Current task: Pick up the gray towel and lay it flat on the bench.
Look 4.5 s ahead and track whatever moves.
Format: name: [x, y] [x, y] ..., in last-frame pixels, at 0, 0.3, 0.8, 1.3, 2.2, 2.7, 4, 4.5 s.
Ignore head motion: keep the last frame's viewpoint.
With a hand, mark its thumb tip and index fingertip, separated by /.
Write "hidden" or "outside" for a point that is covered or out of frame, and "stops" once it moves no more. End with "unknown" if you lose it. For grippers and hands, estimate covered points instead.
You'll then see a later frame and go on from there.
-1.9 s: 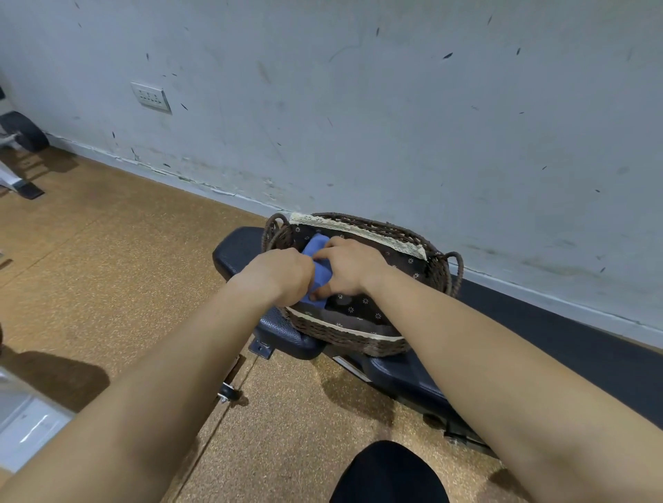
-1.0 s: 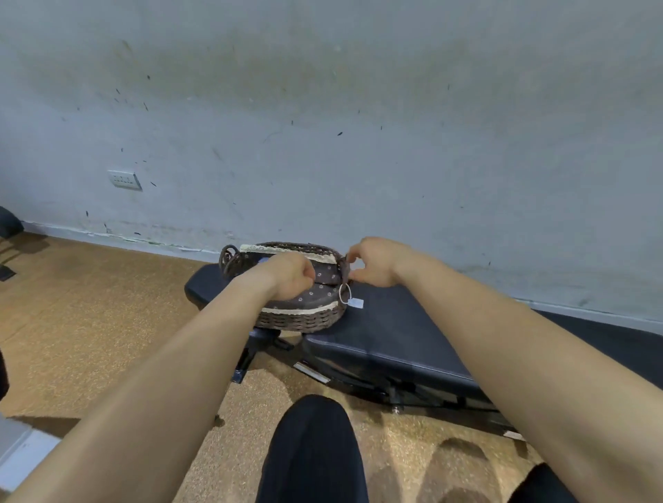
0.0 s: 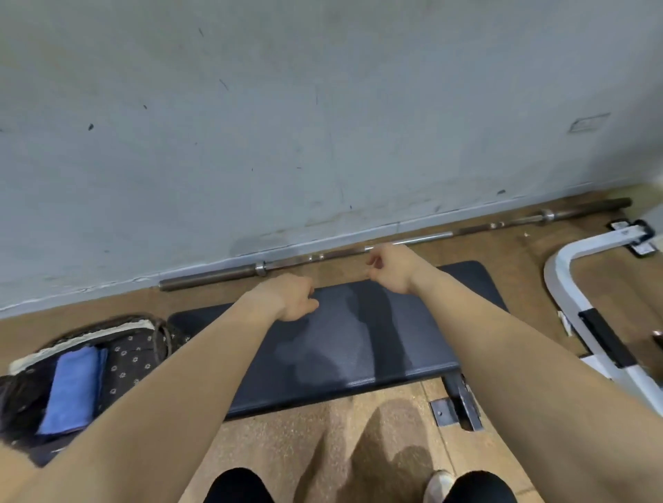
left hand: [314, 301]/[308, 294] [350, 228]/[340, 229] outside unknown
right hand: [367, 271]/[370, 267] [459, 208]/[459, 221] outside unknown

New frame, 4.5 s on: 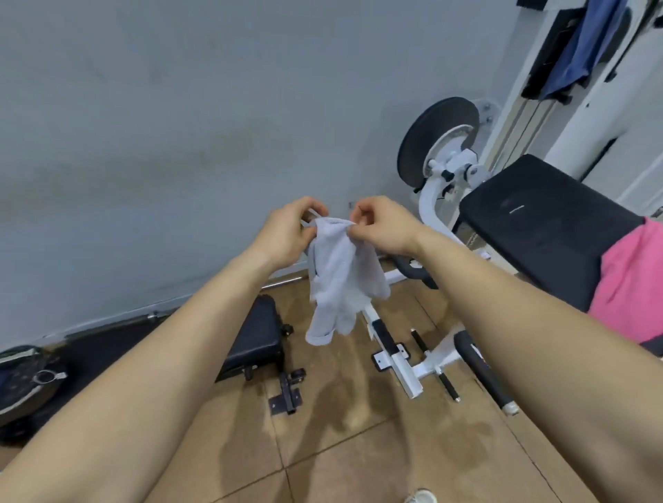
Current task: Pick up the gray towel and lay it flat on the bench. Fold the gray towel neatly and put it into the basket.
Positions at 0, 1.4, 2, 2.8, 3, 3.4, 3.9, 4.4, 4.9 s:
gray towel: [340, 275] [116, 307] [110, 310] [124, 383] [133, 379] [167, 356] [166, 357] [174, 352] [171, 353]
left hand: [313, 226]/[325, 219] [60, 284]/[64, 281] [40, 313]/[40, 313] [32, 364]/[21, 374] [68, 351]/[61, 361] [118, 324]/[117, 329] [98, 356]/[104, 344] [90, 373]/[91, 367] [82, 351]/[88, 343]
right hand: [354, 232]/[355, 233] [88, 272]/[92, 271] [61, 274]/[63, 272] [117, 337]/[129, 336] [139, 330]/[148, 334] [171, 311]/[180, 314] [153, 340]/[158, 333] [120, 380]/[119, 362] [118, 379]/[119, 362]

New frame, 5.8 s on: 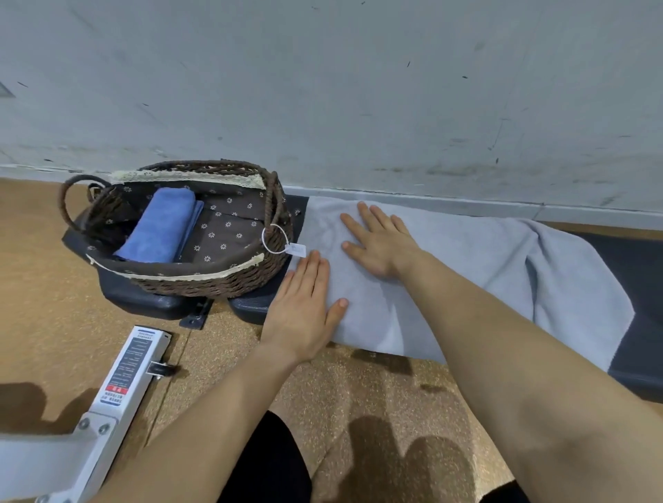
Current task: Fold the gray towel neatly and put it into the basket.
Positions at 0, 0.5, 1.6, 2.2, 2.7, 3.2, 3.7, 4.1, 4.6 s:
gray towel: [461, 272] [436, 287] [451, 287] [450, 271] [532, 312] [530, 316] [474, 292] [474, 292] [484, 300]
left hand: [342, 296]/[321, 255] [414, 289]/[393, 248] [578, 335]/[555, 272] [617, 262]/[625, 244] [631, 249]/[632, 240] [620, 226]/[633, 209] [467, 289]/[467, 258] [339, 299]/[324, 271] [294, 314]/[277, 302]
right hand: [345, 242]/[346, 212] [440, 263]/[443, 232] [646, 302]/outside [644, 331]/[651, 292] [644, 330]/[650, 292] [642, 330]/[648, 293] [640, 328]/[638, 292] [412, 325]/[404, 299] [337, 344]/[329, 317]

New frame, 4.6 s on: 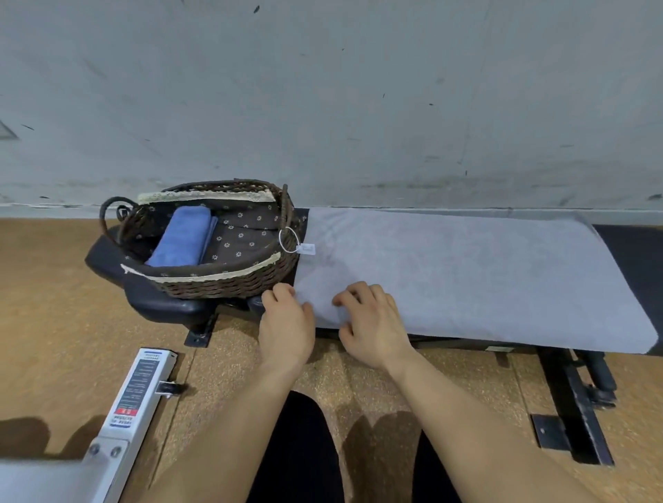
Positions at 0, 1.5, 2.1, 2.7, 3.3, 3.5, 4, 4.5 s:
gray towel: [466, 278] [489, 276] [489, 275] [498, 282] [522, 298] [515, 295] [518, 296] [549, 301]
left hand: [308, 304]/[293, 295] [335, 210]/[331, 199] [349, 190]/[356, 186] [501, 210]/[508, 204] [599, 197]/[604, 198] [593, 218]/[593, 216] [601, 221]/[604, 222] [634, 223]/[649, 223]
right hand: [348, 325]/[338, 304] [388, 279]/[391, 290] [409, 269]/[408, 278] [609, 273]/[610, 286] outside outside [655, 283]/[655, 258] [629, 227]/[624, 218]

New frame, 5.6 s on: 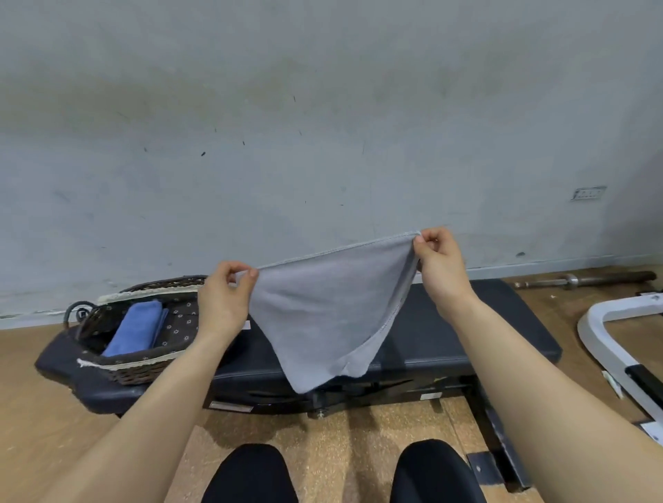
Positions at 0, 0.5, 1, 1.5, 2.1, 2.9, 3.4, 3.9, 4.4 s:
gray towel: [331, 306] [338, 322] [341, 307] [336, 291] [347, 292] [347, 313] [344, 304] [346, 313] [344, 316]
left hand: [254, 269]/[251, 271] [277, 256]/[272, 258] [294, 247]/[289, 251] [286, 254]/[282, 259] [270, 233]/[264, 237] [292, 249]/[289, 253] [290, 282]/[286, 285] [293, 325]/[290, 327] [290, 337]/[286, 337]
right hand: [417, 236]/[417, 242] [423, 252]/[422, 256] [399, 249]/[400, 252] [391, 256]/[391, 258] [422, 229]/[422, 234] [400, 250]/[402, 253] [397, 272]/[397, 272] [403, 320]/[403, 318] [400, 330]/[401, 332]

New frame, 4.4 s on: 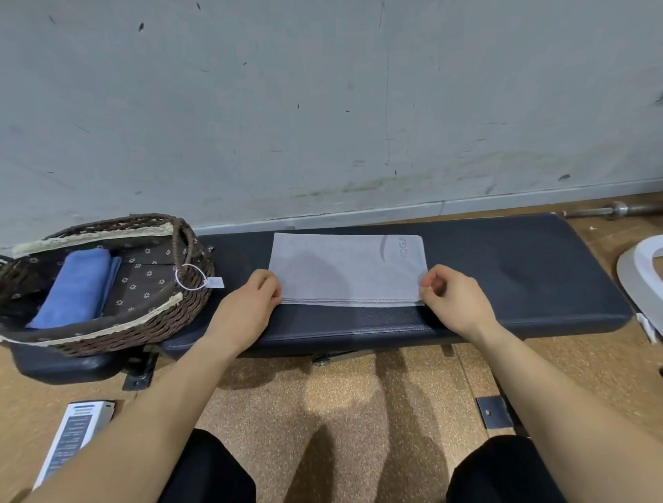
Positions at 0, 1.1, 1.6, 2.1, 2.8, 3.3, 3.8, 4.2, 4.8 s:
gray towel: [349, 270] [343, 271] [340, 308] [340, 308] [333, 307] [338, 296] [373, 307] [364, 299] [364, 301]
left hand: [278, 296]/[272, 296] [302, 250]/[295, 229] [294, 290]/[284, 263] [290, 302]/[263, 300] [313, 254]/[308, 261] [303, 256]/[300, 260] [373, 263]/[367, 264] [407, 290]/[392, 294] [359, 289]/[351, 259]
right hand: [424, 288]/[425, 291] [375, 263]/[390, 235] [377, 299]/[388, 265] [346, 332]/[344, 305] [329, 308]/[321, 294] [319, 329]/[308, 300] [403, 291]/[393, 289] [420, 287]/[408, 284] [369, 295]/[376, 263]

